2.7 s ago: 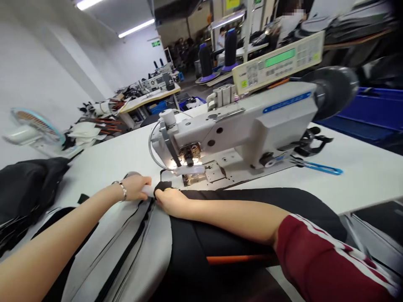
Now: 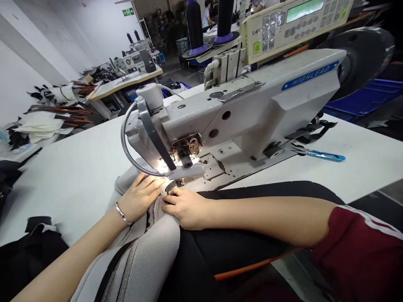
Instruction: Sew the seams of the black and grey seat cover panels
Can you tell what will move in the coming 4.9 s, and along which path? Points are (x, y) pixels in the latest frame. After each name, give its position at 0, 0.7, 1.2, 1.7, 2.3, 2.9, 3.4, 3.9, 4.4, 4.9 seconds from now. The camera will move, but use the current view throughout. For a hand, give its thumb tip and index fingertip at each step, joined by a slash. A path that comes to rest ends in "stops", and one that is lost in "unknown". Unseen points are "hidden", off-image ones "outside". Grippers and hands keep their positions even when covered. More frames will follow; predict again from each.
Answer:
black and grey seat cover with orange stripe: (192, 250) (202, 243) (206, 237) (209, 236) (207, 235) (205, 236) (206, 236) (214, 222) (216, 219) (218, 236)
left hand: (155, 191)/(163, 192) (168, 189)/(170, 187) (173, 183)/(171, 187) (163, 212)/(177, 199) (162, 201)/(173, 181) (162, 203)/(174, 181) (168, 202)/(174, 180) (175, 186)/(176, 183) (171, 192)/(176, 183) (172, 193)/(177, 184)
right hand: (176, 216)/(167, 211) (186, 207)/(170, 201) (192, 198)/(186, 185) (216, 181)/(219, 174) (184, 193)/(187, 186) (186, 189)/(188, 187) (186, 185)/(188, 184) (193, 286)/(194, 275) (243, 301)/outside (187, 192)/(186, 181)

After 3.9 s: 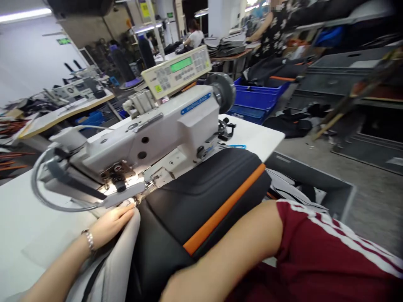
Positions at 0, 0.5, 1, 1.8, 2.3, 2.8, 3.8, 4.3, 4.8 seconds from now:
black and grey seat cover with orange stripe: (173, 231) (177, 226) (180, 242) (177, 241) (177, 242) (176, 243) (179, 239) (209, 172) (209, 173)
left hand: (132, 210)/(136, 206) (130, 217)/(137, 206) stops
right hand: outside/(155, 292) (211, 293)/(218, 298) (144, 212)/(144, 202) (144, 211)/(144, 209) (145, 210)/(141, 204) (146, 210)/(140, 205) (145, 211)/(143, 205) (143, 205)/(142, 202) (141, 204)/(141, 205)

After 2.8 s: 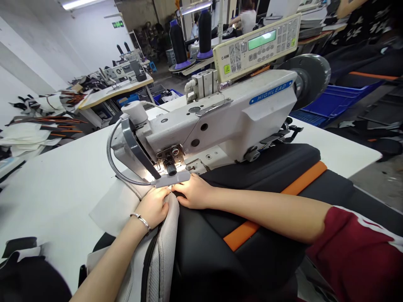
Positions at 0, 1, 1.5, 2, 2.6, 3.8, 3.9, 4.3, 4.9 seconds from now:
black and grey seat cover with orange stripe: (205, 239) (207, 235) (250, 176) (253, 176) (193, 242) (193, 237) (191, 237) (196, 240) (199, 230)

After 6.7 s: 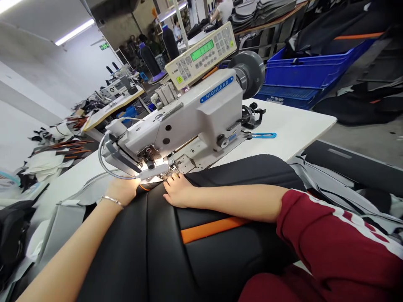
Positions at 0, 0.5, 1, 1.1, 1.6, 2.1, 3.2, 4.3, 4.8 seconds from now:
black and grey seat cover with orange stripe: (170, 239) (169, 236) (177, 234) (178, 235) (177, 233) (171, 234) (122, 263) (128, 250) (130, 252)
right hand: (162, 197)/(167, 185) (162, 196)/(167, 185) (171, 192)/(170, 187) (172, 192)/(170, 187) (171, 192)/(170, 187) (187, 194)/(181, 177) (189, 229)/(174, 222) (168, 207)/(164, 196) (169, 204)/(168, 202)

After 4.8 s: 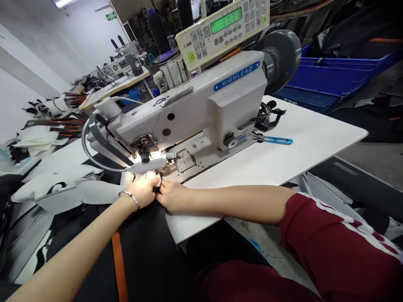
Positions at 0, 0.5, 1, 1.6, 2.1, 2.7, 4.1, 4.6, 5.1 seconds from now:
black and grey seat cover with orange stripe: (113, 247) (115, 239) (116, 231) (120, 229) (112, 226) (111, 232) (118, 215) (116, 209) (107, 205)
left hand: (149, 193)/(158, 181) (151, 190)/(158, 178) (153, 182)/(158, 179) (155, 179)/(156, 182) (106, 187)/(116, 190) (149, 212)/(159, 209) (154, 196)/(158, 201) (157, 190)/(160, 197) (156, 183)/(159, 191)
right hand: (162, 200)/(161, 197) (160, 202)/(159, 197) (158, 199)/(158, 196) (157, 193)/(155, 190) (160, 221)/(163, 221) (166, 225)/(169, 230) (157, 219)/(157, 219) (154, 220)/(152, 218) (153, 211)/(149, 209)

